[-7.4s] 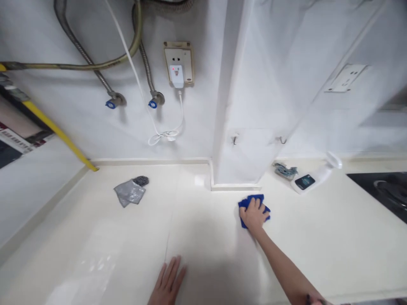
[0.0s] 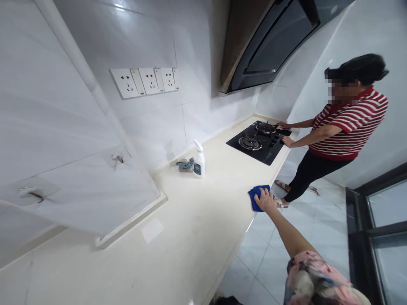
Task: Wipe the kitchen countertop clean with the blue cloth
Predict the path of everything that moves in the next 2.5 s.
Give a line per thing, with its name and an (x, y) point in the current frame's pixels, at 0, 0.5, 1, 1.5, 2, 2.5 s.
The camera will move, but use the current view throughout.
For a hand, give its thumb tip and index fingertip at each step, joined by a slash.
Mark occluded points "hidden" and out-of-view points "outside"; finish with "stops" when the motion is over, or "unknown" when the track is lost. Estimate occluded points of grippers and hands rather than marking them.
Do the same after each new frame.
blue cloth: (259, 197) (240, 241) (243, 242) (196, 287) outside outside
right hand: (256, 195)/(260, 189) (240, 244)/(239, 228) (243, 244)/(238, 231) outside/(192, 284) outside outside

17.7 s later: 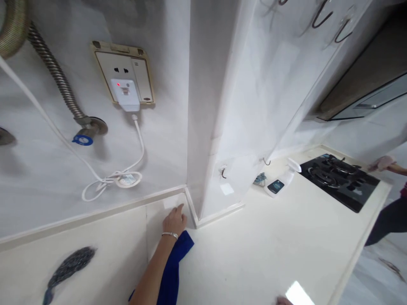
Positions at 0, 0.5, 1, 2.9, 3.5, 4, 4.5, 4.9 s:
blue cloth: (170, 269) (170, 269) (170, 269) (174, 215) (180, 234) (178, 204) (180, 200) (211, 255)
left hand: (180, 217)/(183, 211) (178, 205)/(184, 198) (176, 227)/(182, 223) (166, 223)/(163, 217) (182, 247)/(182, 232) (182, 213)/(180, 199) (179, 205)/(183, 196) (215, 279)/(219, 255)

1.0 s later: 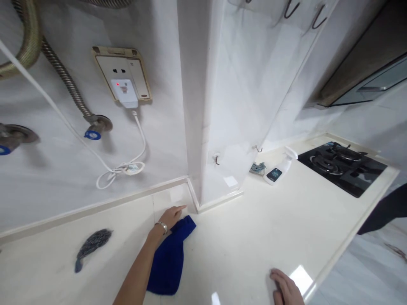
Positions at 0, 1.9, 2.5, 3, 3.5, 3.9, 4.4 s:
blue cloth: (170, 257) (177, 201) (184, 218) (182, 193) (183, 189) (212, 235) (221, 216)
left hand: (180, 212)/(185, 209) (170, 207)/(167, 203) (186, 229)/(185, 217) (185, 201)/(183, 189) (182, 194)/(185, 186) (216, 254)/(219, 235) (223, 231)/(228, 217)

